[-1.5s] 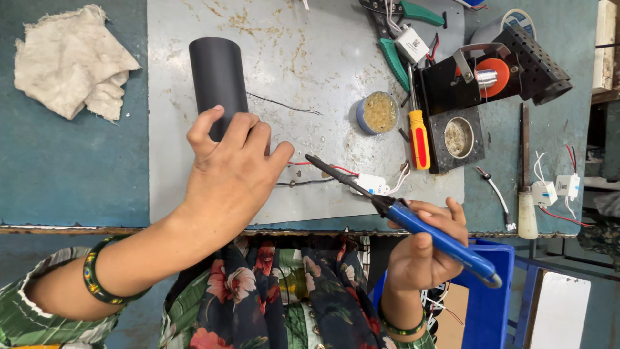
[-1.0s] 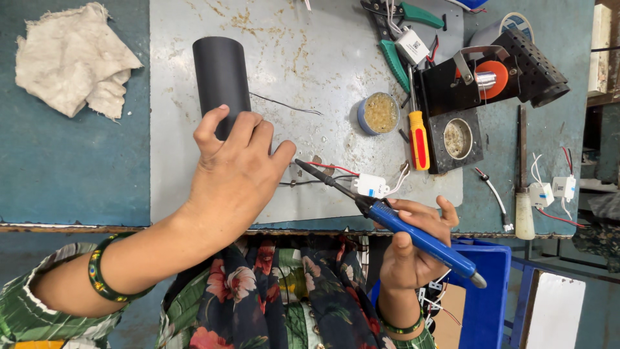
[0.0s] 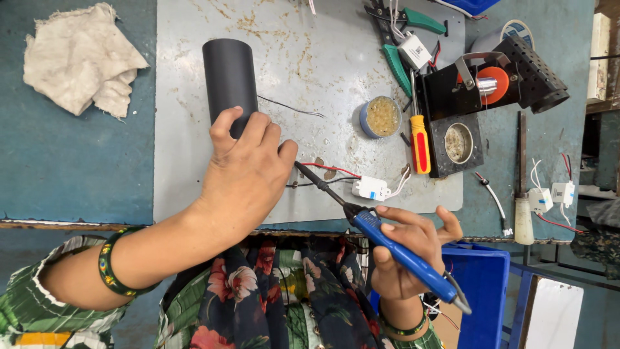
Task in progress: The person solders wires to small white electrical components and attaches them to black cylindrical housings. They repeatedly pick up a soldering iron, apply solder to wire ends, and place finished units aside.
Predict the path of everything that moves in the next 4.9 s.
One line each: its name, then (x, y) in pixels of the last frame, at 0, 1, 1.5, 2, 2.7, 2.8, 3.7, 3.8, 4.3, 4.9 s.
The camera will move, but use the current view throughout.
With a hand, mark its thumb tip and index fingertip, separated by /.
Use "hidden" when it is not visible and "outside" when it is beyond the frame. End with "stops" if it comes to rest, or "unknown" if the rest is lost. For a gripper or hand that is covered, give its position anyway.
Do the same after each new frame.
blue soldering iron: (376, 229) (379, 227) (380, 228) (381, 229) (380, 225) (383, 226) (435, 224) stops
right hand: (373, 245)/(387, 228) (377, 241)/(390, 224) (378, 243)/(391, 226) (377, 241)/(391, 224) (368, 236)/(386, 218) (372, 239)/(391, 220) (461, 243)/(465, 226) (470, 244)/(473, 225) (467, 241)/(471, 225) (465, 242)/(466, 226)

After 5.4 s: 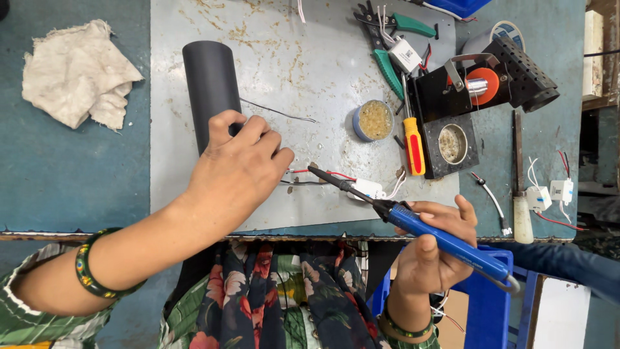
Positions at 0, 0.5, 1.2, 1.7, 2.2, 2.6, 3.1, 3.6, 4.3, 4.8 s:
blue soldering iron: (405, 219) (399, 215) (385, 220) (387, 216) (382, 214) (440, 172) (397, 156) (393, 154) (405, 165) (430, 190)
black cylindrical housing: (213, 98) (212, 97) (213, 96) (212, 96) (212, 95) (212, 93) (207, 95) (218, 85) (212, 103) (212, 99)
right hand: (427, 234)/(432, 218) (419, 230)/(423, 213) (392, 239)/(405, 221) (401, 234)/(410, 216) (394, 232)/(404, 213) (473, 199)/(453, 174) (431, 180)/(418, 158) (428, 182)/(419, 158) (435, 186)/(422, 163) (468, 223)/(469, 203)

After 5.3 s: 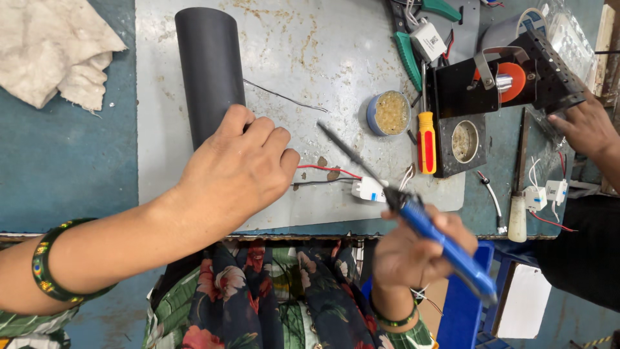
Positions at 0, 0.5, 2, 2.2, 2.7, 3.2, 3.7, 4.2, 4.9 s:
blue soldering iron: (409, 209) (403, 171) (418, 187) (423, 195) (386, 232) (380, 235) (373, 237) (383, 234) (380, 230)
right hand: (440, 250)/(440, 225) (435, 204)/(424, 178) (454, 222)/(447, 193) (458, 231)/(454, 204) (409, 272)/(420, 240) (395, 273)/(408, 239) (386, 277)/(401, 244) (399, 273)/(416, 239) (396, 266)/(410, 236)

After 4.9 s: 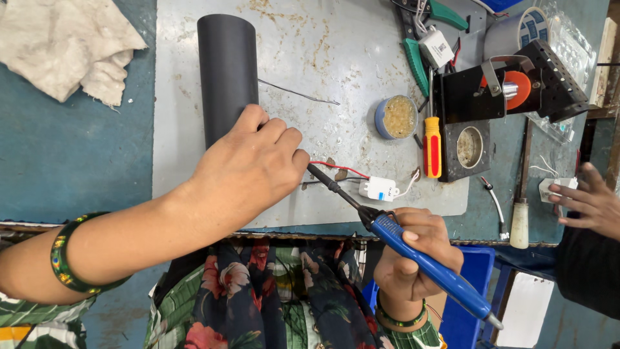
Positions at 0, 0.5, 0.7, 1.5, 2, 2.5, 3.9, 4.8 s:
blue soldering iron: (387, 231) (388, 232) (408, 235) (417, 230) (415, 201) (415, 238) (408, 231) (393, 229)
black cylindrical housing: (230, 80) (227, 73) (236, 69) (237, 69) (226, 59) (218, 71) stops
left hand: (283, 165)/(282, 163) (286, 162)/(282, 160) (290, 160)/(286, 157) (301, 168)/(304, 160) (295, 155)/(293, 153) (282, 165)/(283, 161) (283, 156)/(295, 146) (283, 157)/(294, 147)
right hand: (404, 266)/(417, 237) (410, 267)/(423, 237) (436, 275)/(445, 242) (444, 265)/(456, 243) (443, 192)/(425, 181) (444, 281)/(456, 251) (431, 270)/(440, 239) (415, 264)/(423, 232)

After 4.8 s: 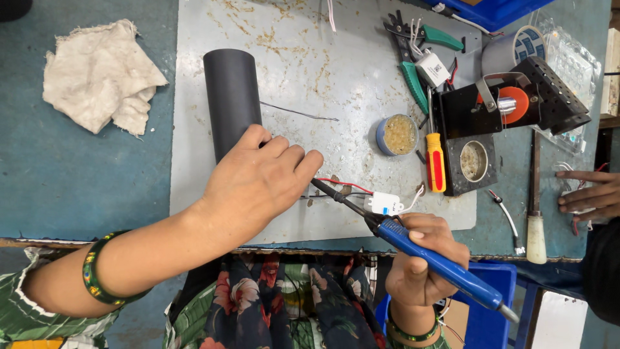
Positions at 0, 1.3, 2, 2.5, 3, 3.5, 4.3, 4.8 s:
blue soldering iron: (395, 235) (381, 247) (418, 227) (399, 228) (392, 229) (381, 237) (396, 236) (410, 237)
right hand: (416, 266)/(424, 237) (392, 278)/(410, 253) (453, 256)/(453, 236) (426, 261)/(431, 237) (418, 262)/(426, 238) (399, 271)/(411, 246) (422, 272)/(432, 246) (442, 274)/(449, 249)

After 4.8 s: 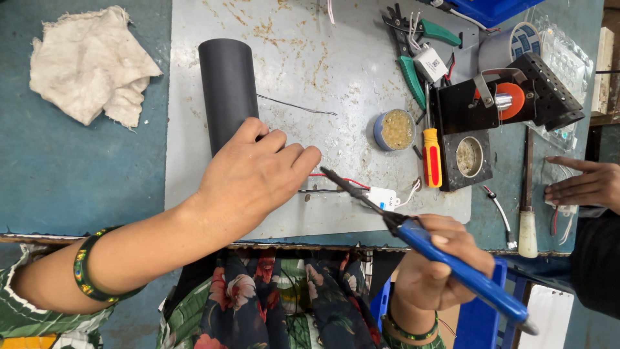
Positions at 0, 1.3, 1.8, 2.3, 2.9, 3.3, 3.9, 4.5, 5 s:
blue soldering iron: (413, 234) (602, 197) (574, 147) stops
black cylindrical housing: (230, 97) (235, 100) (239, 103) (239, 99) (242, 98) (241, 100) (240, 102) (240, 99) (246, 102)
left hand: (290, 169)/(297, 160) (278, 177)/(295, 166) (284, 177)/(297, 167) (287, 176)/(300, 165) (310, 185)/(312, 170) (304, 182)/(304, 174) (302, 181)/(297, 176) (307, 203)/(297, 177) (311, 196)/(296, 190)
right hand: (442, 269)/(448, 244) (619, 219)/(611, 203) (560, 172)/(555, 159) (333, 188)/(342, 170) (344, 187)/(349, 182) (352, 187)/(347, 180) (340, 184)/(341, 184) (334, 205)/(340, 182) (339, 200)/(338, 201)

